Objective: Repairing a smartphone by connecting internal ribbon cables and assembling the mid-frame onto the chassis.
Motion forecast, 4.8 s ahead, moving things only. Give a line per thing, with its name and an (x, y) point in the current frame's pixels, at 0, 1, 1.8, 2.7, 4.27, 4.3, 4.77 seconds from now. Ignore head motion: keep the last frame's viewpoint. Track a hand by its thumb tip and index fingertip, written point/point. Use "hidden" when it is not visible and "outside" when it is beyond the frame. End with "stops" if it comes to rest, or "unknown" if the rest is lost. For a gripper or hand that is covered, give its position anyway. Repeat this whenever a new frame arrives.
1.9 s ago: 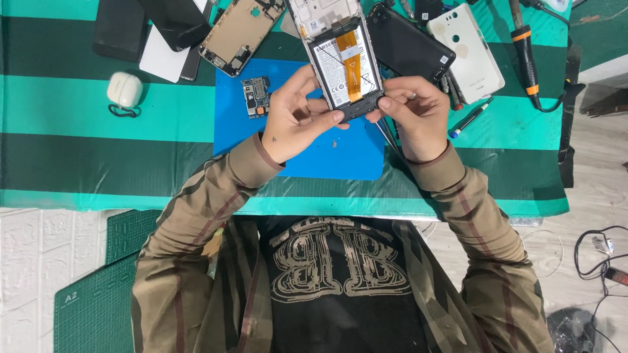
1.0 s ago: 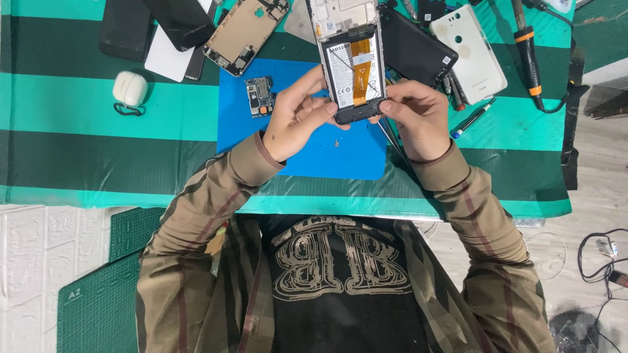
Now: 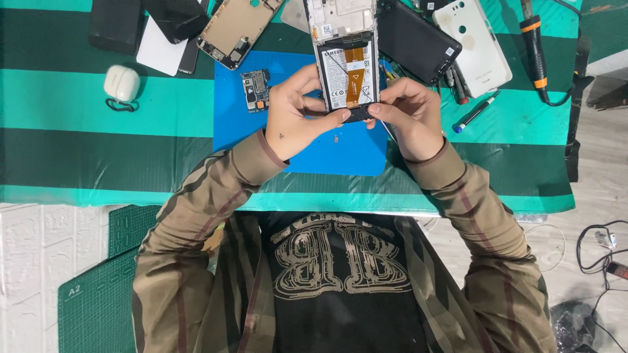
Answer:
opened Samsung phone with battery and orange ribbon: (344, 50) (335, 43) (349, 52) outside (261, 18) (274, 32) (316, 135)
small black camera module: hidden hidden hidden (318, 93) (344, 79) (346, 79) (400, 56)
left hand: (351, 112)/(338, 66) (340, 105)/(327, 49) (345, 114)/(333, 55) (279, 44)/outside (271, 84)/(241, 7) (276, 91)/(251, 16) (305, 161)/(316, 121)
right hand: (371, 108)/(378, 103) (381, 104)/(374, 87) (364, 111)/(372, 102) (376, 84)/(372, 85) (342, 84)/(344, 73) (344, 82)/(345, 72) (401, 56)/(399, 46)

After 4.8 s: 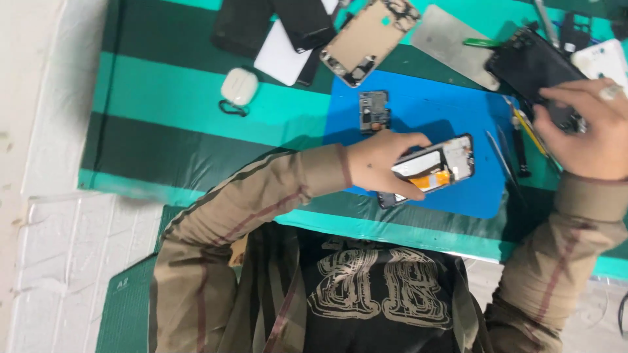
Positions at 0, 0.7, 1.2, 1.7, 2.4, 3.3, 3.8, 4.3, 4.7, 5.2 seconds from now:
opened Samsung phone with battery and orange ribbon: (428, 171) (416, 168) (457, 180) stops
gold iPhone rear housing: (369, 39) (369, 39) (369, 39) (380, 35) (439, 60) (465, 124) (463, 121) (458, 120) (463, 127) (462, 134)
small black camera module: (542, 101) (529, 99) (529, 101) (517, 100) (500, 120) (529, 105) (537, 99) (559, 105) (537, 115) (517, 125)
left hand: (422, 198)/(432, 156) (425, 154)/(407, 146) (390, 91)/(377, 71) (377, 79)/outside (419, 118)/(415, 29) (447, 174)/(445, 99) (443, 170)/(444, 97) (441, 172)/(441, 102) (445, 178)/(452, 98) (449, 185)/(449, 104)
right hand: (539, 101)/(542, 90) (529, 104)/(532, 91) (526, 108)/(531, 89) (512, 108)/(515, 85) (485, 121)/(504, 116) (522, 113)/(538, 96) (538, 106)/(550, 93) (556, 115)/(560, 103) (529, 119)/(546, 113) (503, 128)/(519, 136)

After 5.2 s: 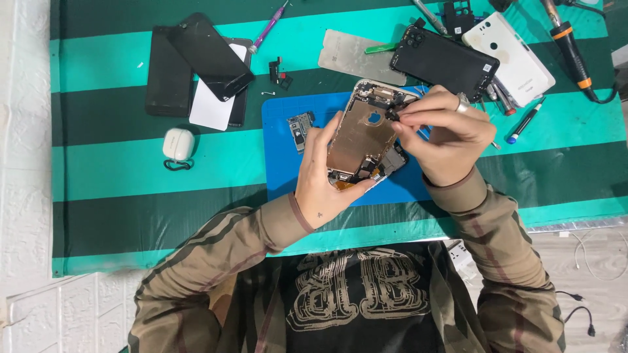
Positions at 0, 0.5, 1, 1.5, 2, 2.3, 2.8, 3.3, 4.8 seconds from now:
gold iPhone rear housing: (366, 132) (368, 134) (374, 136) (374, 161) (373, 163) (373, 163) (374, 163) (384, 156) (386, 156)
small black camera module: (392, 115) (391, 114) (390, 110) (363, 129) (363, 130) (364, 129) (363, 131) (365, 137) (364, 145)
left hand: (375, 180)/(339, 112) (375, 180)/(342, 115) (374, 179)/(350, 108) (357, 164)/(355, 119) (358, 169)/(358, 125) (357, 169)/(356, 124) (355, 169)/(353, 124) (366, 176)/(356, 122) (368, 179)/(358, 129)
right hand: (388, 119)/(402, 123) (390, 113)/(401, 119) (390, 117)/(402, 109) (369, 125)/(370, 124) (370, 127)/(368, 124) (372, 126)/(372, 124) (367, 129)/(373, 127) (366, 134)/(375, 138) (363, 142)/(369, 150)

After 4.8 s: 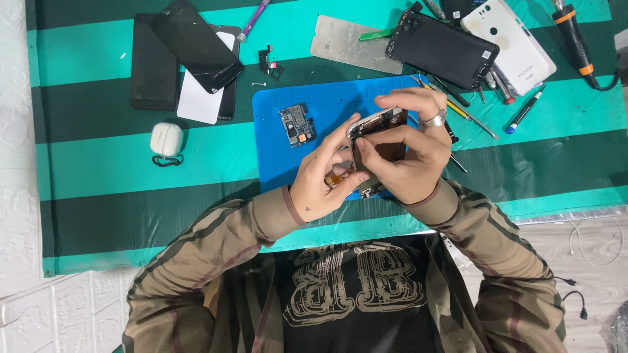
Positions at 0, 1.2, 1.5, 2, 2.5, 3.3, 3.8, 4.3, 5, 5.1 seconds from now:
gold iPhone rear housing: (381, 149) (373, 158) (373, 156) (371, 155) (355, 172) (356, 171) (356, 173) (356, 175) (358, 180) (358, 180)
small black camera module: (358, 137) (352, 159) (353, 153) (351, 150) (356, 141) (355, 140) (356, 141) (356, 143) (357, 155) (358, 155)
left hand: (364, 171)/(353, 120) (340, 159)/(352, 147) (341, 158)/(352, 144) (341, 152)/(352, 140) (338, 143)/(350, 128) (336, 142)/(348, 128) (338, 144)/(350, 129) (339, 145)/(350, 129) (347, 151)/(352, 139) (347, 152)/(351, 141)
right hand: (357, 134)/(363, 143) (349, 158)/(361, 162) (355, 150)/(364, 156) (351, 149)/(362, 155) (371, 133)/(370, 138) (375, 134)/(377, 142) (376, 129)/(375, 135) (372, 129)/(372, 136) (370, 150)/(367, 146) (372, 148)/(368, 144)

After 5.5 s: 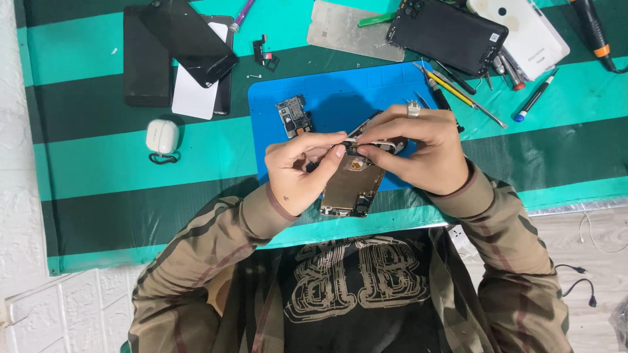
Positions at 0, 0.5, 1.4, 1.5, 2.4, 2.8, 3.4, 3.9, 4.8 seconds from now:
left hand: (341, 144)/(345, 136) (341, 150)/(347, 140) (340, 152)/(346, 142) (340, 152)/(346, 142) (341, 157)/(348, 145) (343, 157)/(349, 145) (344, 158)/(350, 145) (339, 161)/(351, 163) (340, 162)/(347, 170)

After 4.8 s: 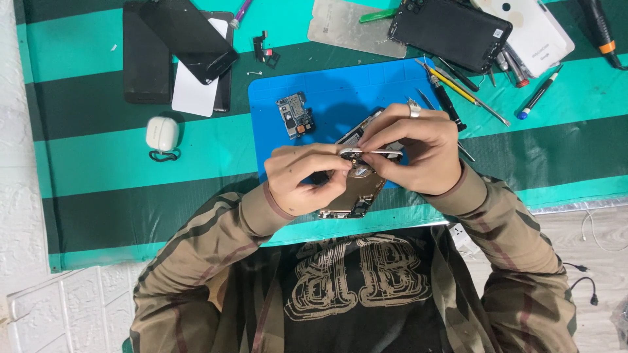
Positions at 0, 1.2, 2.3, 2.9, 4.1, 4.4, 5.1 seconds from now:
gold iPhone rear housing: (356, 182) (367, 172) (364, 168) (364, 168) (362, 172) stops
small black camera module: (353, 157) (353, 146) (351, 139) (354, 137) (352, 139) stops
left hand: (340, 160)/(348, 168) (342, 154)/(350, 159) (334, 136)/(342, 141) (336, 134)/(349, 132) (341, 137)/(349, 138) (337, 136)/(348, 138) (339, 138)/(345, 142)
right hand: (360, 151)/(364, 150) (360, 136)/(369, 127) (365, 135)/(368, 125) (366, 131)/(367, 122) (361, 134)/(361, 128) (360, 136)/(361, 129) (358, 140)/(361, 132)

